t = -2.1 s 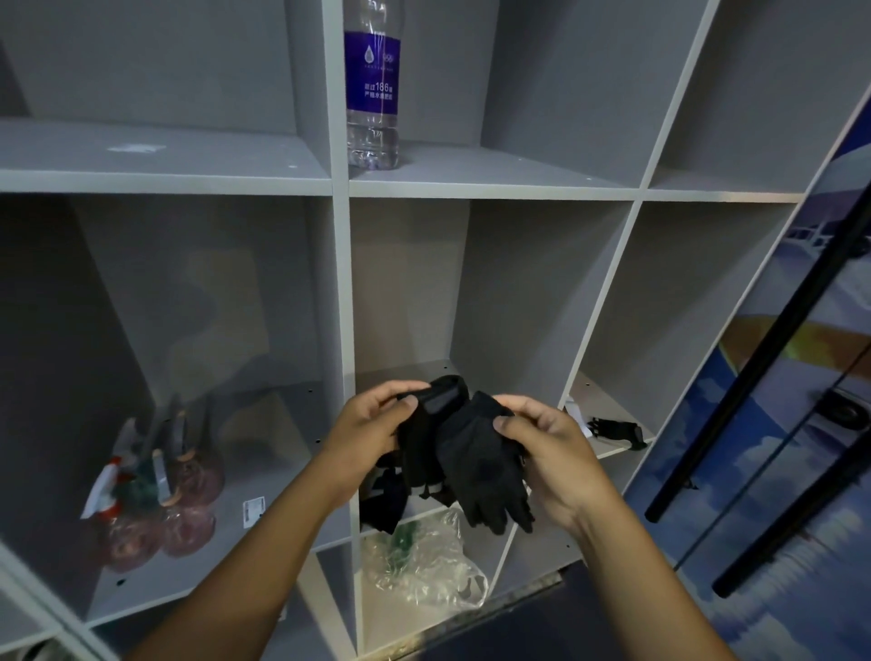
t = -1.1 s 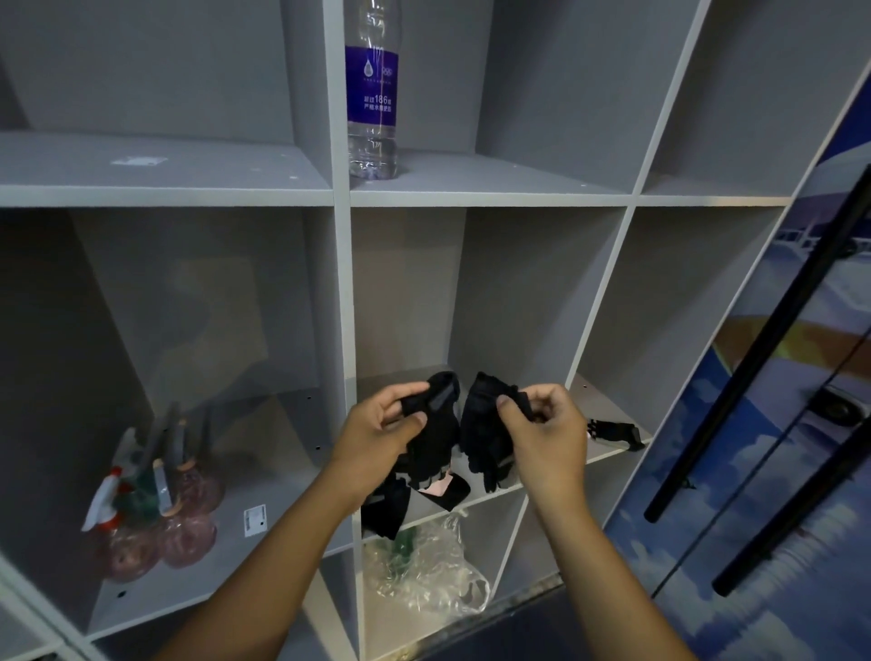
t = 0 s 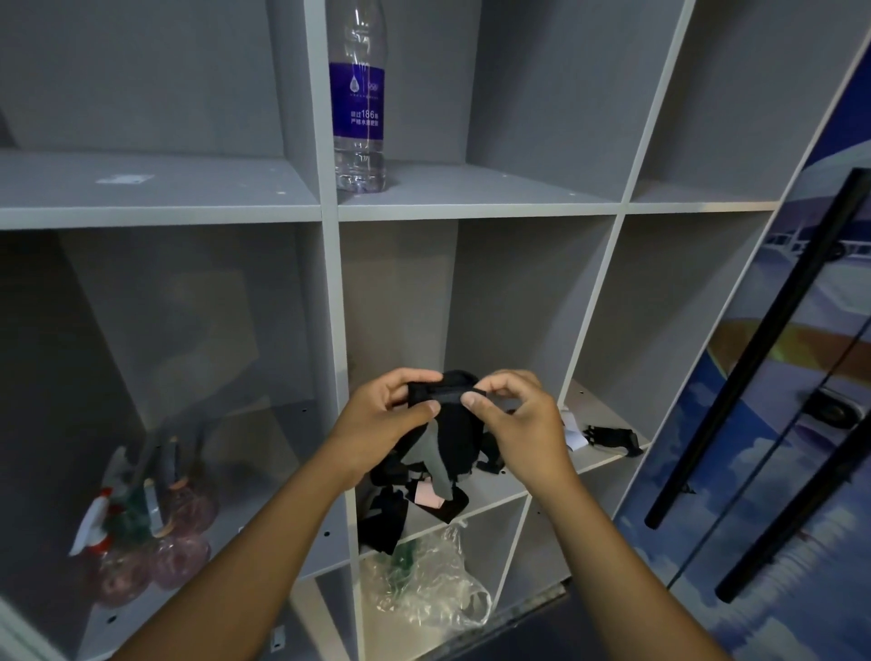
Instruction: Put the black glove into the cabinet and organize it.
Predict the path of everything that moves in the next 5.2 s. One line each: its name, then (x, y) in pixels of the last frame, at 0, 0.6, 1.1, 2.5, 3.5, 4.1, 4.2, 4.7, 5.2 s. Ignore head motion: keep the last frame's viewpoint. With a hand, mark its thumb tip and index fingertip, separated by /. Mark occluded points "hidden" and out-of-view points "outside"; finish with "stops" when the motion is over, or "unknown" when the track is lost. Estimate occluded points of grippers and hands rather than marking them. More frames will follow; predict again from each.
black and grey fingerless glove: (459, 429) (488, 442) (497, 530) (479, 491) stops
black glove with grey palm: hidden hidden (391, 459) (391, 459) (391, 459) (386, 464) (386, 457) (423, 466) (380, 580)
left hand: (435, 405)/(442, 376) (475, 427)/(475, 406) (492, 514)/(493, 493) (450, 472)/(449, 458) (410, 476)/(413, 464) (393, 503)/(398, 489) (396, 495)/(399, 481) (417, 476)/(413, 460) (365, 593)/(365, 572)
right hand: (468, 397)/(475, 394) (490, 424)/(493, 403) (511, 514)/(507, 494) (479, 462)/(474, 455) (454, 450)/(456, 440) (393, 470)/(393, 465) (394, 465)/(395, 463) (426, 475)/(429, 472) (395, 542)/(393, 522)

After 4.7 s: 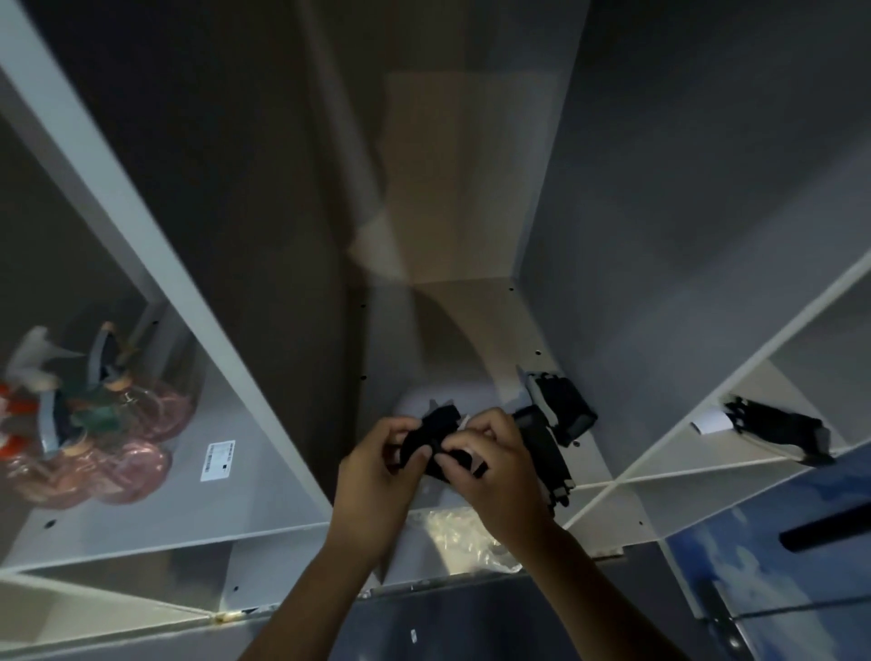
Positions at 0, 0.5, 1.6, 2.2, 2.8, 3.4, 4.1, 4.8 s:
black glove with grey palm: (438, 439) (342, 593) (478, 473) (477, 384) (521, 386) (515, 401) (486, 422) (391, 433)
black fingerless glove: (391, 468) (391, 468) (536, 496) (676, 458) (661, 393) (579, 479) (523, 434) (408, 474)
left hand: (423, 454)/(421, 428) (317, 604)/(318, 580) (492, 449)/(472, 431) (488, 347)/(483, 328) (544, 357)/(516, 359) (529, 404)/(526, 381) (507, 443)/(510, 423) (386, 476)/(394, 456)
right hand: (440, 454)/(446, 449) (386, 525)/(393, 492) (522, 516)/(535, 485) (728, 419)/(717, 404) (624, 408)/(664, 419) (565, 474)/(559, 431) (525, 447)/(525, 407) (410, 492)/(409, 468)

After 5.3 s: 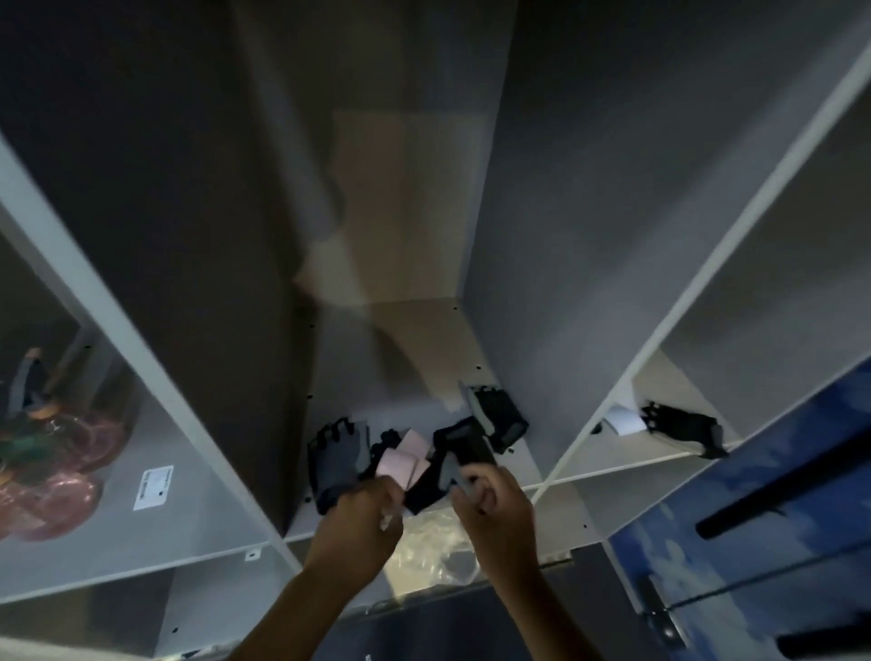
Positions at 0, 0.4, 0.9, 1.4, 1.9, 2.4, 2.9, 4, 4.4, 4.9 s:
black glove with grey trim: (683, 427) (683, 427) (683, 427) (683, 427) (679, 424) (683, 424) (624, 450) (673, 462) (709, 462) (714, 467)
black fingerless glove: (591, 405) (591, 405) (591, 405) (591, 405) (591, 405) (591, 405) (591, 405) (727, 361) (765, 437) (753, 478)
left hand: (397, 512)/(404, 513) (538, 553)/(534, 563) (442, 541)/(454, 546) (603, 521)/(597, 527) (647, 487)/(666, 494) (697, 432)/(695, 438) (620, 438)/(619, 454) (657, 440)/(666, 450) (708, 416)/(730, 431) (728, 483)/(675, 428)
right hand: (454, 492)/(458, 480) (627, 568)/(637, 575) (550, 540)/(557, 540) (701, 462)/(710, 454) (693, 454)/(696, 449) (681, 450)/(683, 450) (641, 417)/(642, 400) (748, 352)/(751, 342) (807, 450)/(818, 432) (838, 498)/outside

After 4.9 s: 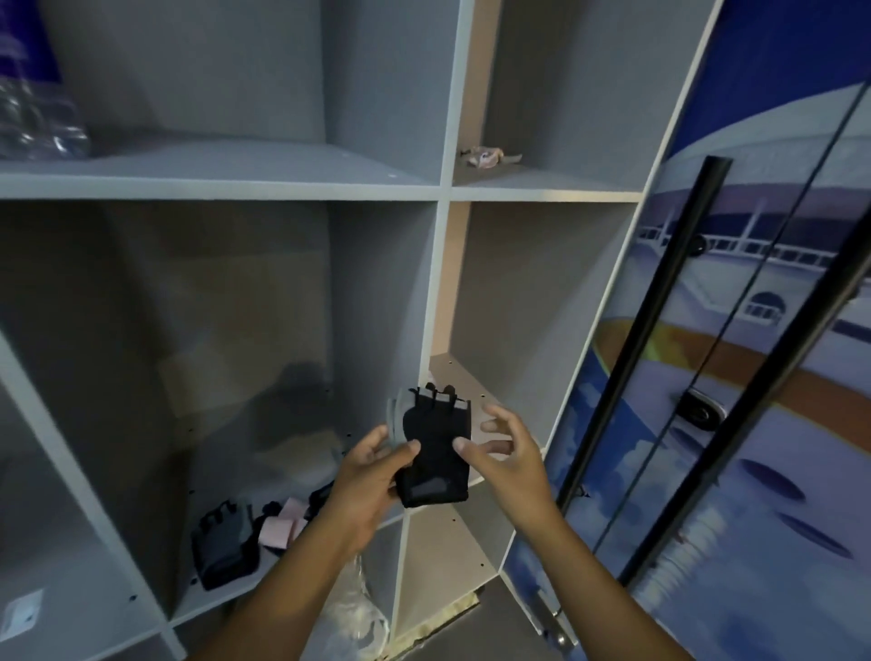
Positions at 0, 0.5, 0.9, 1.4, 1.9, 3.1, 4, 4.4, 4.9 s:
black glove with grey trim: (433, 447) (399, 465) (363, 514) (348, 617) (319, 557) (312, 464) stops
black fingerless glove: (437, 444) (402, 463) (366, 508) (347, 604) (313, 546) hidden hidden hidden hidden
pink ribbon strap: (283, 525) (283, 525) (283, 525) (283, 525) (283, 525) (281, 522) (297, 465) (388, 452) (505, 419)
left hand: (421, 449)/(411, 430) (378, 438)/(371, 410) (341, 481)/(337, 465) (325, 586)/(320, 561) (292, 527)/(285, 508) (256, 539)/(258, 520) (281, 435)/(282, 427) (377, 414)/(386, 399) (505, 406)/(505, 367)
right hand: (458, 441)/(481, 406) (409, 435)/(408, 415) (368, 483)/(368, 463) (352, 580)/(348, 563) (316, 518)/(312, 506) (283, 526)/(288, 513) (291, 434)/(293, 430) (407, 390)/(400, 418) (515, 392)/(513, 386)

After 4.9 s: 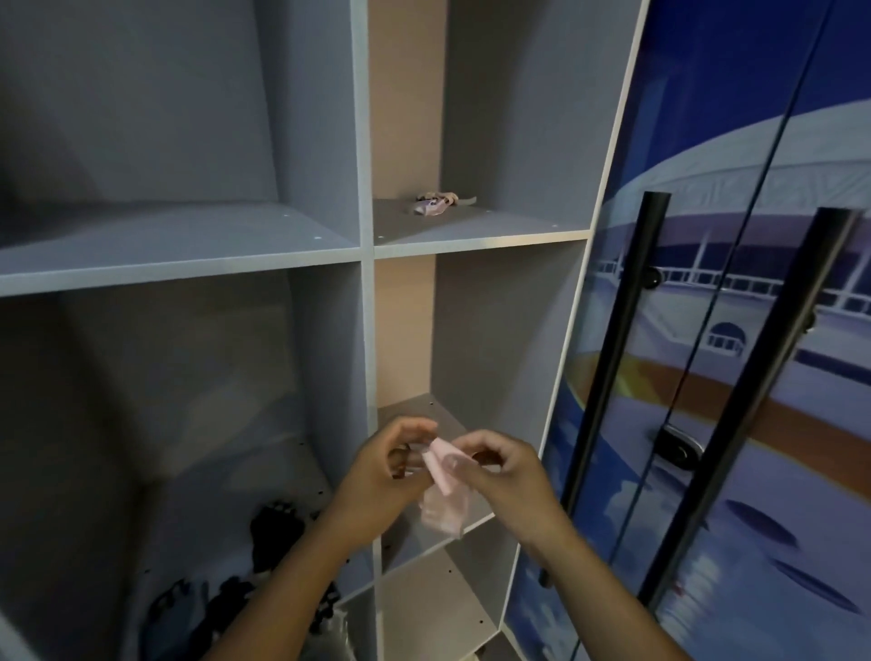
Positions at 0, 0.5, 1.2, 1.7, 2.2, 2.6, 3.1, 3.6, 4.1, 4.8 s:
pink ribbon strap: (445, 487) (459, 503) (481, 481) (487, 508) (472, 505) (481, 525) (419, 489) (412, 520) stops
left hand: (440, 475)/(438, 432) (463, 446)/(463, 439) (472, 429)/(462, 402) (465, 442)/(462, 432) (459, 444)/(456, 440) (389, 509)/(393, 502) (320, 549)/(330, 549) (254, 613)/(261, 606) (211, 641)/(217, 629) (235, 583)/(237, 606)
right hand: (448, 459)/(445, 453) (470, 477)/(469, 473) (481, 433)/(481, 424) (476, 440)/(478, 438) (469, 447)/(471, 445) (476, 468)/(480, 466) (412, 447)/(408, 443) (414, 484)/(419, 485) (247, 643)/(252, 607) (235, 609)/(239, 608)

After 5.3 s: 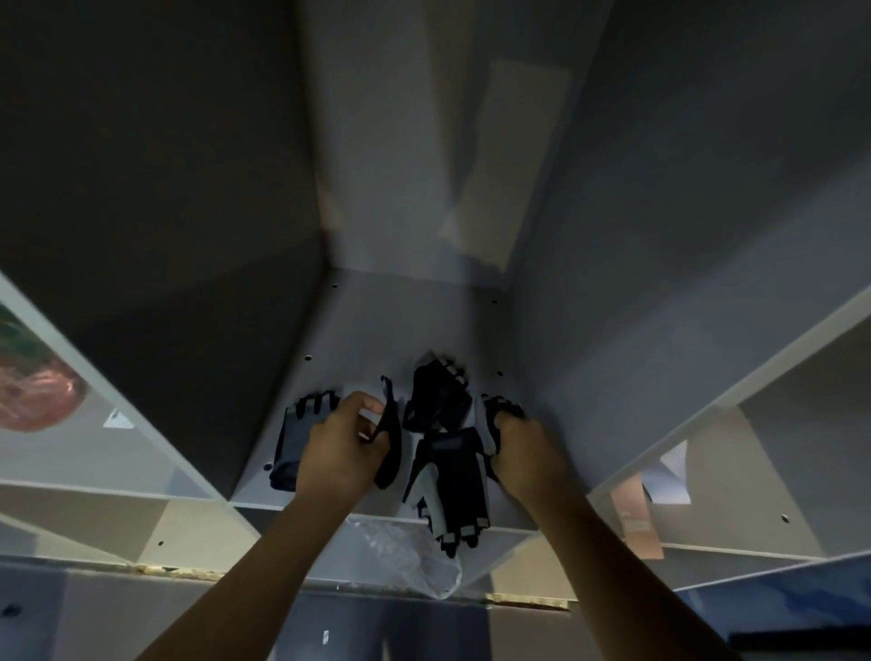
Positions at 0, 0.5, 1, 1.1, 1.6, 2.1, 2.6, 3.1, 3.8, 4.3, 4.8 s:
black fingerless glove: (388, 436) (388, 444) (418, 427) (423, 420) (441, 399) (465, 435) hidden hidden hidden hidden hidden
black fingerless glove: (502, 420) (501, 417) (482, 386) (471, 378) (489, 443) (526, 469) (398, 451) (370, 463) (373, 423) (383, 466) (449, 511)
left hand: (384, 436)/(383, 417) (384, 426)/(387, 400) (397, 419)/(405, 416) (400, 405)/(413, 408) (469, 378)/(459, 407) (503, 410)/(483, 429) (303, 406)/(311, 423) (272, 461)/(288, 466) (316, 440)/(332, 438) (368, 487)/(385, 478) (701, 648)/(729, 656)
right hand: (498, 443)/(496, 424) (504, 445)/(502, 442) (507, 383)/(510, 379) (504, 375)/(505, 370) (468, 442)/(490, 441) (499, 454)/(515, 448) (425, 414)/(438, 428) (372, 509)/(378, 489) (364, 466)/(369, 446) (402, 515)/(410, 486) outside/(754, 635)

